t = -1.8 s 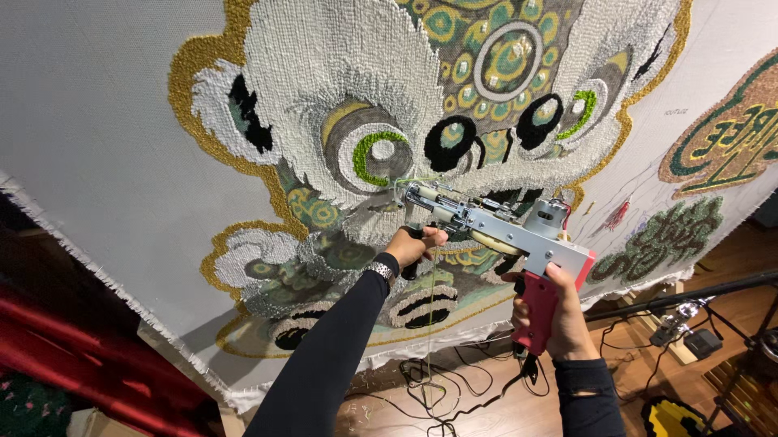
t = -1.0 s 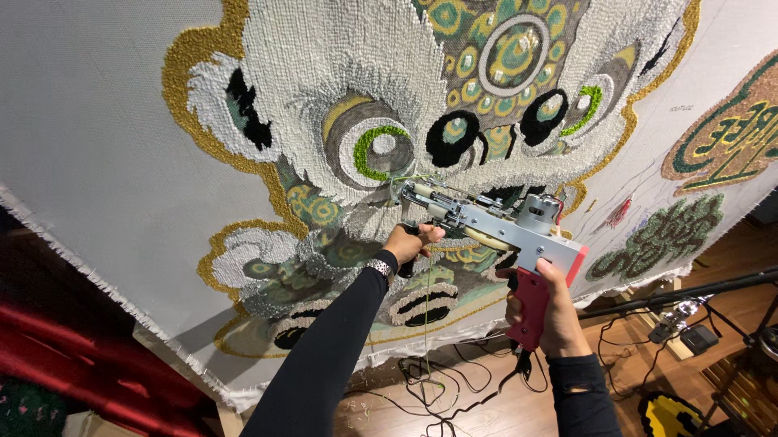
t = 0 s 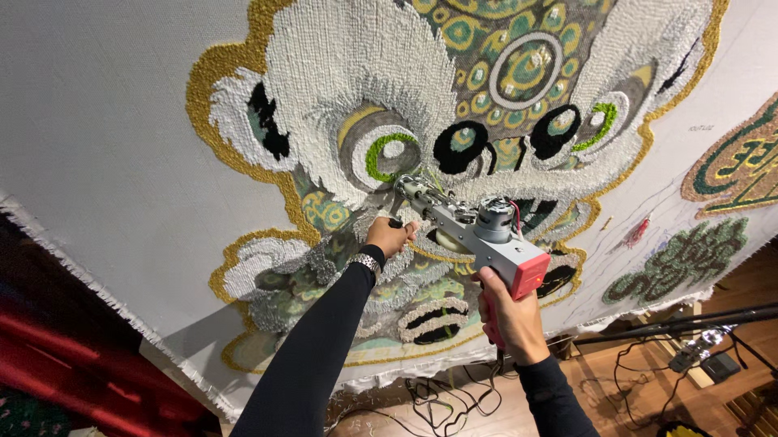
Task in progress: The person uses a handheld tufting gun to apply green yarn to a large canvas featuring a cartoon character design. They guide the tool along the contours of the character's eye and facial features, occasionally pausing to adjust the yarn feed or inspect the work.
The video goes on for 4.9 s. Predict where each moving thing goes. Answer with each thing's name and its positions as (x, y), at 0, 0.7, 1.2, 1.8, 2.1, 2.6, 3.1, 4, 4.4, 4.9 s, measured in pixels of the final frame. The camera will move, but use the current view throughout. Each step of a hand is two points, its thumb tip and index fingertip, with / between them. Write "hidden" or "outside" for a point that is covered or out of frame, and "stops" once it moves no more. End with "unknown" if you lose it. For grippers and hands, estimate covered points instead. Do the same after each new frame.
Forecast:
silver tufting gun with red handle: (480, 243) (498, 242) (547, 246) (527, 250) (527, 249) (517, 243) (481, 243) (487, 245) (508, 248) (546, 253)
left hand: (416, 224)/(409, 241) (434, 227)/(424, 233) (467, 239)/(467, 244) (458, 244)/(456, 245) (457, 244)/(454, 245) (447, 237)/(444, 240) (410, 224)/(392, 235) (412, 220)/(387, 223) (443, 234)/(436, 224) (471, 239)/(467, 235)
right hand: (486, 270)/(478, 282) (514, 271)/(491, 280) (589, 283)/(547, 289) (567, 280)/(522, 290) (565, 280)/(523, 289) (543, 271)/(512, 284) (486, 269)/(473, 280) (492, 271)/(473, 286) (538, 281)/(504, 287) (596, 300)/(535, 296)

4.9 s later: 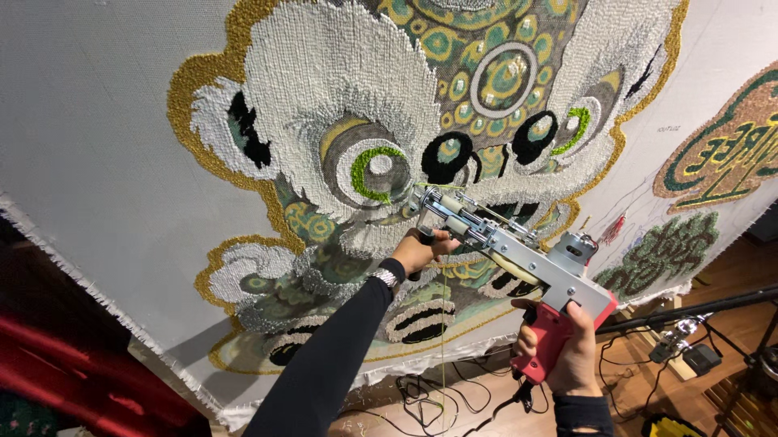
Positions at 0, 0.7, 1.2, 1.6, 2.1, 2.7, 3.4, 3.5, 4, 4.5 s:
silver tufting gun with red handle: (526, 259) (523, 261) (523, 262) (524, 265) (528, 265) (534, 270) stops
left hand: (454, 245)/(450, 241) (399, 225)/(402, 228) (392, 216)/(380, 224) (388, 226)/(382, 230) (389, 211)/(389, 214) (381, 198)/(377, 202) (394, 229)/(382, 234) (386, 214)/(376, 218) (381, 212)/(378, 219) (362, 198)/(380, 163)
right hand: (573, 305)/(515, 302) (570, 310)/(512, 303) (568, 311)/(512, 305) (569, 314)/(514, 310) (572, 315)/(518, 309) (577, 320)/(524, 315) stops

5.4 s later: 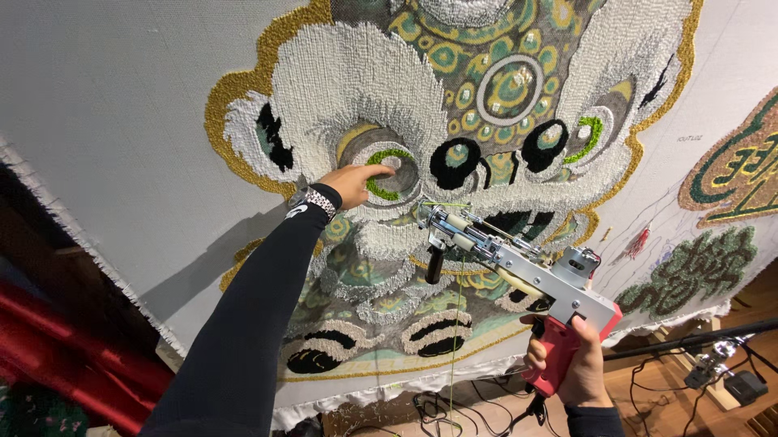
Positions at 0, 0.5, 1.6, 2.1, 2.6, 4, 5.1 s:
silver tufting gun with red handle: (532, 272) (519, 270) (451, 247) (439, 278) (433, 298) (421, 295) (421, 297)
left hand: (361, 192)/(392, 171) (365, 201)/(393, 176) (385, 272)/(388, 270) (376, 294)/(377, 288) (376, 302)/(379, 304) (358, 306)/(360, 308) (360, 308)/(363, 315)
right hand: (578, 318)/(526, 320) (567, 313)/(515, 317) (511, 219)/(510, 214) (402, 209)/(402, 205) (397, 203)/(399, 201) (403, 214)/(408, 219) (411, 233)/(386, 202)

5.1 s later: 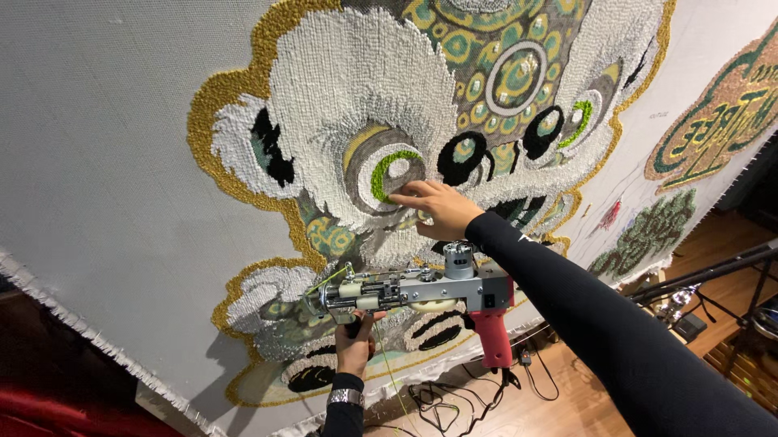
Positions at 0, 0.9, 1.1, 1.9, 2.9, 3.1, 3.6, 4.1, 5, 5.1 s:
silver tufting gun with red handle: (432, 290) (453, 262) (472, 265) (511, 259) (532, 248) (534, 243) (525, 235) (520, 230) (477, 224) (473, 223)
left hand: (368, 311)/(372, 319) (382, 295)/(383, 289) (402, 294)/(395, 286) (433, 288)/(431, 279) (456, 269)/(453, 271) (457, 264)/(453, 262) (453, 255)/(450, 257) (447, 251)/(444, 252) (416, 229)/(403, 245) (411, 225)/(401, 244)
right hand: (420, 226)/(390, 195) (537, 238)/(491, 263) (537, 268)/(504, 284) (551, 286)/(531, 300) (566, 283)/(552, 292) (567, 281)/(558, 288) (558, 269)/(557, 274) (552, 263)/(550, 270) (519, 268)/(525, 243) (519, 265)/(525, 241)

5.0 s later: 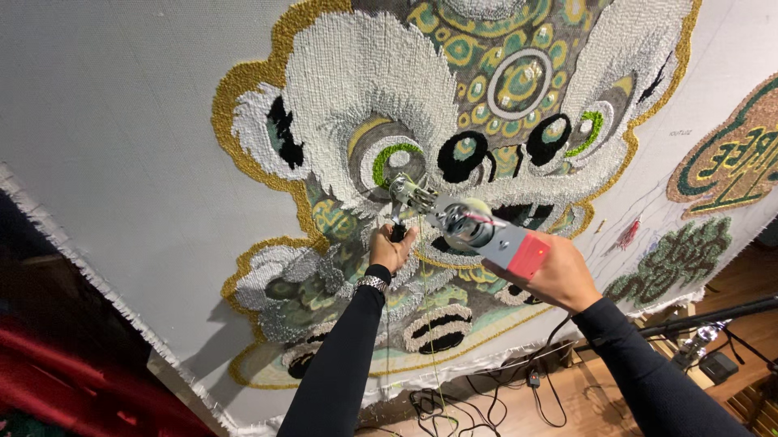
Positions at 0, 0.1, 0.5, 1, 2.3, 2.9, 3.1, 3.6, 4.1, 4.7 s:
silver tufting gun with red handle: (468, 227) (464, 226) (461, 221) (461, 222) (458, 222) (460, 224) (467, 222) (525, 233) (534, 225) (536, 245)
left hand: (415, 230)/(402, 244) (411, 225)/(401, 243) (409, 220)/(398, 237) (403, 218)/(396, 229) (383, 214)/(400, 213) (396, 217)/(387, 224) (405, 217)/(398, 223) (443, 233)/(448, 234) (453, 217)/(455, 228) (454, 239)/(458, 239)
right hand: (494, 267)/(504, 245) (494, 264)/(505, 243) (492, 264)/(506, 245) (487, 260)/(499, 241) (470, 262)/(482, 251) (465, 261)/(468, 245) (471, 261)/(479, 244) (547, 268)/(527, 261) (556, 264)/(532, 258) (560, 287)/(529, 281)

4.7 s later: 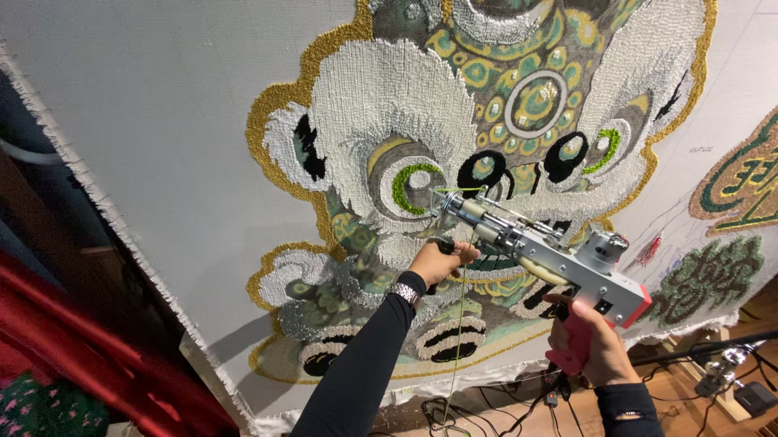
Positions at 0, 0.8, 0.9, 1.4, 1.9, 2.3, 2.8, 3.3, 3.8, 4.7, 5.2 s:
silver tufting gun with red handle: (554, 261) (565, 273) (564, 271) (565, 270) (556, 269) (555, 271) (557, 274) (558, 280) (565, 284) (563, 292) (559, 289)
left hand: (471, 253)/(475, 253) (409, 207)/(410, 215) (409, 208)/(411, 213) (419, 220)/(414, 226) (415, 225)/(415, 225) (415, 216)/(413, 219) (408, 210)/(401, 188) (401, 190)/(399, 178) (396, 193)/(397, 179) (387, 185)/(392, 166) (391, 192)/(393, 159)
right hand: (577, 305)/(546, 298) (583, 319)/(554, 312) (583, 318)/(554, 312) (584, 318)/(553, 312) (573, 315)/(545, 311) (573, 316)/(544, 313) (574, 319)/(545, 315) (578, 326)/(550, 323) (582, 331)/(553, 326) (582, 339)/(553, 333) (579, 335)/(553, 332)

